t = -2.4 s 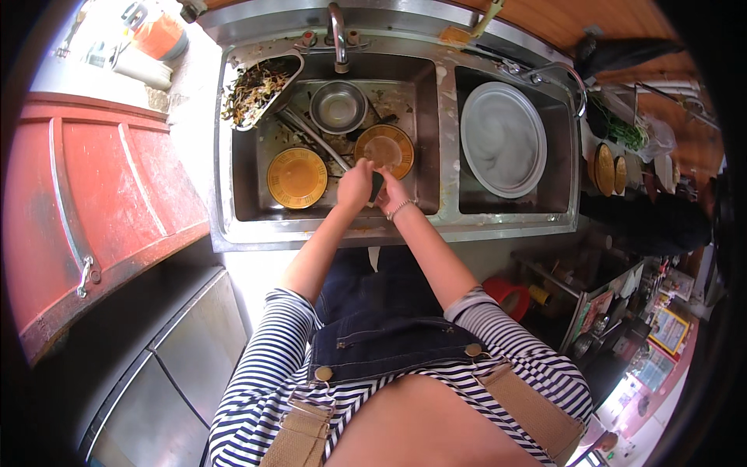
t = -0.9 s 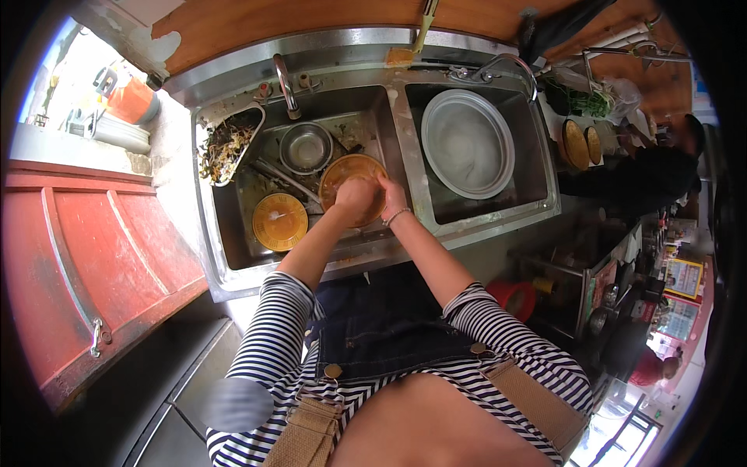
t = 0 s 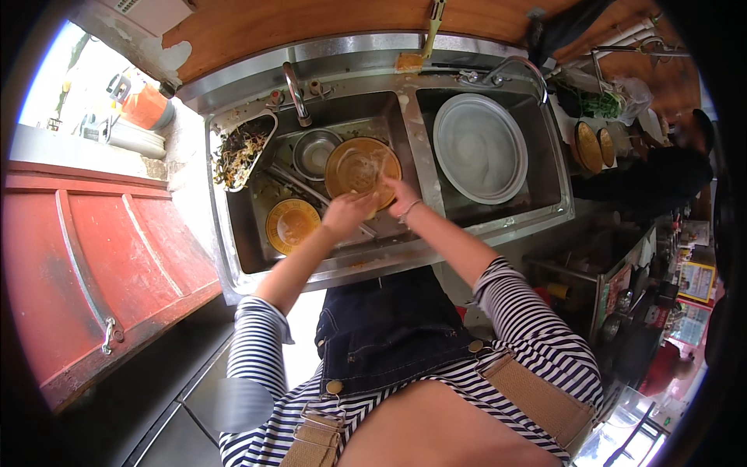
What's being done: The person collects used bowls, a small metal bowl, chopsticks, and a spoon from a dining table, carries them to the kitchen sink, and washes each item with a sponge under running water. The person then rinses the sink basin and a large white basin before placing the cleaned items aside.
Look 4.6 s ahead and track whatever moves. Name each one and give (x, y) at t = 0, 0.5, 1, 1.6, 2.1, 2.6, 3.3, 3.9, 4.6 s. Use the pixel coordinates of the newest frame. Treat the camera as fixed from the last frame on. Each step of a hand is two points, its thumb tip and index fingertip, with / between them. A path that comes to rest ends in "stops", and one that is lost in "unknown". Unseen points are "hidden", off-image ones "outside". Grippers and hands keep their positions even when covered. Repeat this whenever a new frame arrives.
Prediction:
green and yellow sponge: (369, 196) (381, 165) (379, 187) (376, 195) (365, 163) (255, 254) (270, 265) (373, 205) (387, 200)
yellow patterned bowl: (362, 173) (361, 157) (359, 146) (379, 143) (404, 117) (417, 94) stops
yellow patterned bowl: (293, 225) (293, 225) (293, 225) (293, 225) (293, 225) (293, 225) (302, 237) (370, 193) (373, 180)
left hand: (359, 202)/(370, 192) (364, 199)/(371, 192) (382, 178)/(355, 156) (368, 176)/(374, 167) (348, 156)/(357, 150) (241, 255)/(243, 238) (256, 266)/(261, 259) (365, 208)/(365, 202) (382, 218)/(391, 201)
right hand: (384, 166)/(376, 170) (389, 157)/(377, 158) (368, 173)/(366, 157) (387, 161)/(385, 152) (416, 138)/(416, 124) (387, 153)/(384, 156) (316, 216)/(307, 210) (389, 180)/(383, 177) (401, 176)/(388, 176)

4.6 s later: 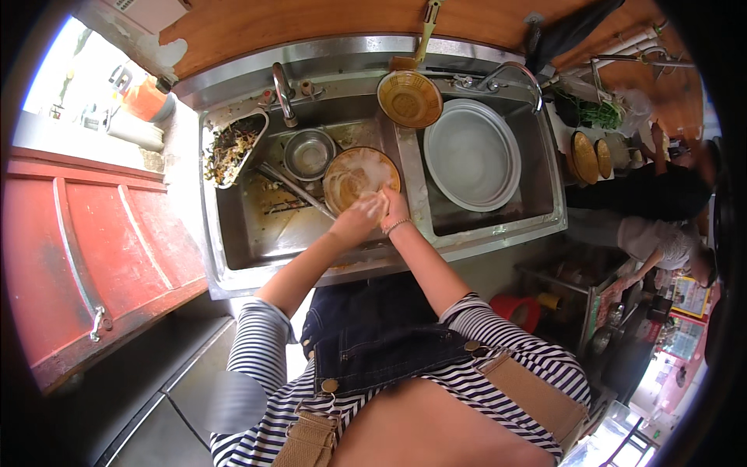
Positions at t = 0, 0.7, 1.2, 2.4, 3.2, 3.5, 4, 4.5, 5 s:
green and yellow sponge: (373, 203) (347, 192) (347, 120) (309, 170) (278, 237) (292, 192) (323, 200) (354, 207) (347, 182)
yellow patterned bowl: (361, 182) (370, 165) (361, 145) (416, 98) stops
small metal bowl: (309, 154) (309, 154) (309, 154) (309, 154) (307, 156) (306, 175) (357, 194) (349, 188) (345, 164)
left hand: (368, 220)/(377, 204) (359, 210)/(369, 192) (363, 125)/(350, 108) (321, 174)/(313, 155) (267, 236)/(273, 228) (297, 203)/(290, 197) (356, 207)/(356, 205) (355, 228)/(362, 216) (347, 202)/(358, 193)
right hand: (389, 179)/(376, 179) (385, 163)/(371, 161) (361, 169)/(366, 144) (424, 113)/(424, 104) (326, 163)/(329, 165) (335, 178)/(338, 175) (375, 209)/(374, 187) (373, 189)/(368, 192) (367, 167)/(361, 168)

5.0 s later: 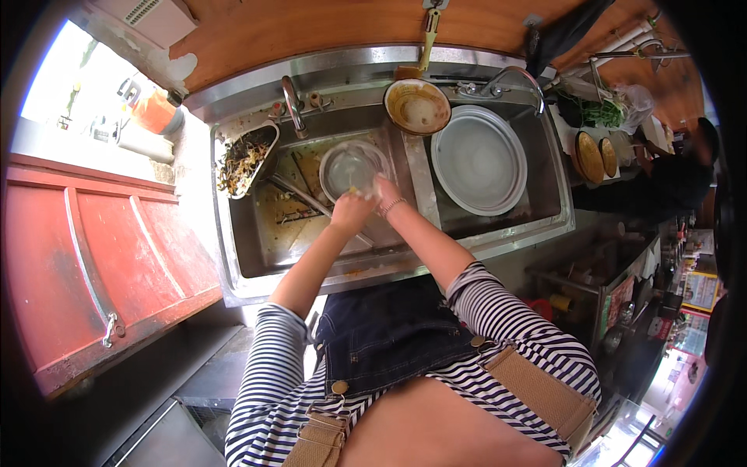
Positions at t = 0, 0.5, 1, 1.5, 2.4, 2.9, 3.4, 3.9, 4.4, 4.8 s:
green and yellow sponge: (357, 190) (331, 153) (381, 170) (364, 193) (307, 227) (350, 190) (348, 178) (329, 182) (233, 123) (229, 125)
small metal bowl: (355, 173) (359, 186) (394, 215) (491, 149) (491, 149) (491, 149) (491, 149) (491, 149) (491, 149) (492, 138)
black spoon: (362, 170) (362, 170) (362, 170) (362, 170) (353, 182) (354, 189) (351, 184) (386, 164) (419, 118) (425, 112)
left hand: (358, 210)/(368, 202) (330, 154)/(341, 147) (376, 168)/(390, 167) (345, 176)/(363, 172) (298, 223)/(303, 217) (349, 190)/(348, 181) (347, 174)/(354, 171) (331, 178)/(320, 177) (247, 153)/(237, 152) (445, 111)/(445, 104)
right hand: (376, 176)/(371, 176) (359, 201)/(364, 189) (395, 217)/(406, 209) (465, 187)/(462, 188) (369, 196)/(374, 198) (368, 208)/(371, 218) (370, 194)/(366, 213) (397, 124)/(392, 130) (434, 138)/(429, 136) (484, 139)/(485, 140)

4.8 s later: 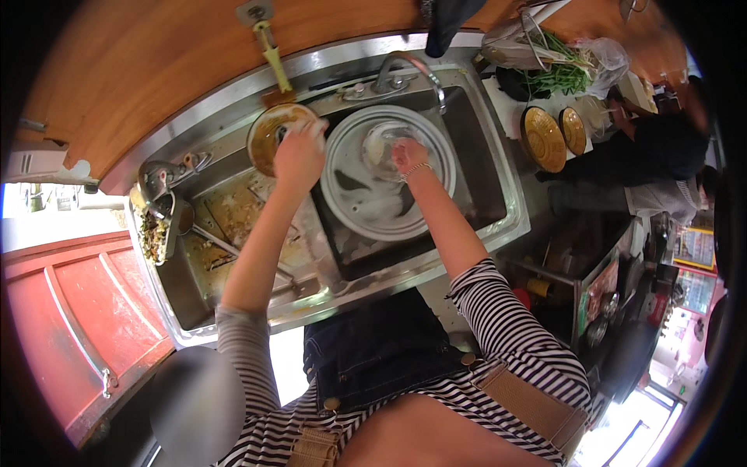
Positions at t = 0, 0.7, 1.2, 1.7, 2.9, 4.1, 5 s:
small metal bowl: (390, 149) (418, 133) (418, 133) (418, 133) (418, 133) (444, 132) (444, 145)
left hand: (314, 138)/(315, 127) (409, 115)/(414, 121) (411, 126)/(408, 129) (428, 139)/(422, 142) (413, 120)/(410, 122) (401, 124)/(394, 113) (435, 116)/(425, 115)
right hand: (397, 141)/(398, 144) (413, 111)/(400, 118) (421, 118)/(404, 117) (413, 119)/(412, 134) (406, 126)/(414, 118) (436, 149)/(440, 147) (414, 172)/(406, 173)

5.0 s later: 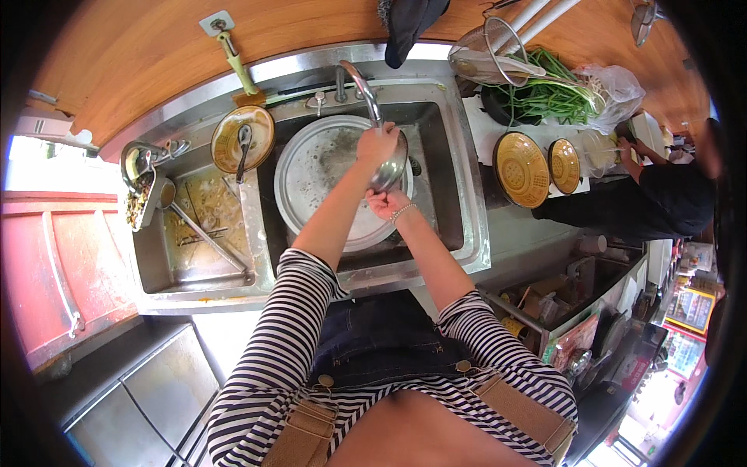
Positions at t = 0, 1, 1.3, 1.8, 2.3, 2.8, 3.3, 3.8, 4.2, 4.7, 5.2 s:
small metal bowl: (389, 161) (351, 146) (358, 145) (370, 162) (380, 151) (368, 153) (351, 148) (372, 142) (372, 166) (374, 142) (417, 203)
black spoon: (244, 148) (244, 148) (244, 148) (244, 148) (244, 148) (244, 148) (244, 148) (243, 139) (245, 131) (301, 189) (378, 139)
left hand: (399, 131)/(392, 129) (356, 182)/(363, 175) (346, 186)/(351, 185) (349, 185)/(358, 184) (375, 114)/(378, 123) (367, 178)/(375, 166) (354, 186)/(358, 179) (248, 148)/(245, 140) (251, 140)/(243, 127) (313, 171)/(306, 159) (384, 137)/(377, 132)
right hand: (374, 186)/(365, 186) (378, 154)/(367, 156) (376, 162)/(372, 163) (374, 167)/(364, 163) (375, 167)/(356, 167) (392, 137)/(376, 136) (375, 160)/(369, 158) (371, 153)/(357, 155) (391, 171)/(388, 169) (369, 158)/(356, 159) (423, 218)/(415, 213)

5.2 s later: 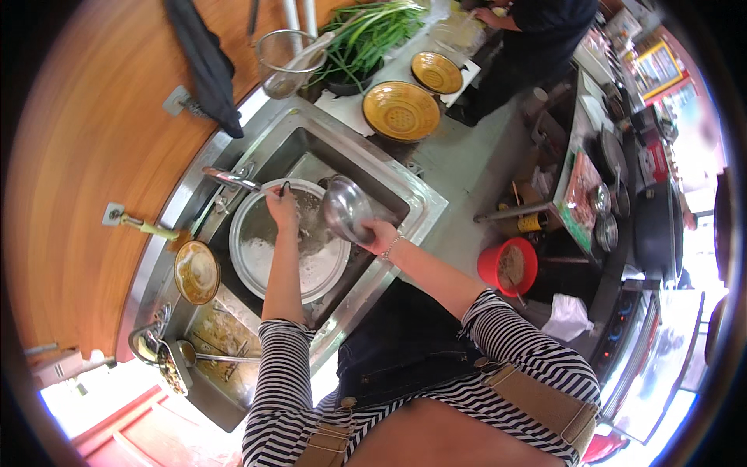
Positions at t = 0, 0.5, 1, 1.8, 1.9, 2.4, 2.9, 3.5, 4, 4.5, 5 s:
yellow patterned bowl: (197, 272) (197, 272) (197, 272) (197, 272) (197, 272) (197, 272) (197, 272) (200, 275) (284, 205) (295, 220) (281, 215)
small metal bowl: (348, 210) (483, 209) (608, 239) hidden hidden hidden hidden hidden hidden hidden hidden
black spoon: (282, 191) (266, 204) (252, 215) (281, 227) (286, 227) (298, 178) (274, 204) (291, 195) (328, 86) hidden hidden
left hand: (287, 185)/(280, 187) (251, 189)/(261, 195) (244, 198)/(251, 202) (276, 212)/(281, 218) (280, 213)/(287, 216) (282, 172)/(285, 180) (209, 286)/(204, 311) (205, 299)/(202, 303) (298, 218)/(302, 209) (292, 243)/(284, 238) (294, 226)/(300, 216)
right hand: (363, 216)/(356, 218) (502, 224)/(499, 223) (608, 259)/(598, 257) (285, 206)/(290, 215) (270, 206)/(276, 218) (295, 146)/(295, 157) (256, 199)/(260, 194) (282, 182)/(285, 185) (315, 74)/(319, 70) (301, 39)/(297, 42) (326, 182)/(323, 183)

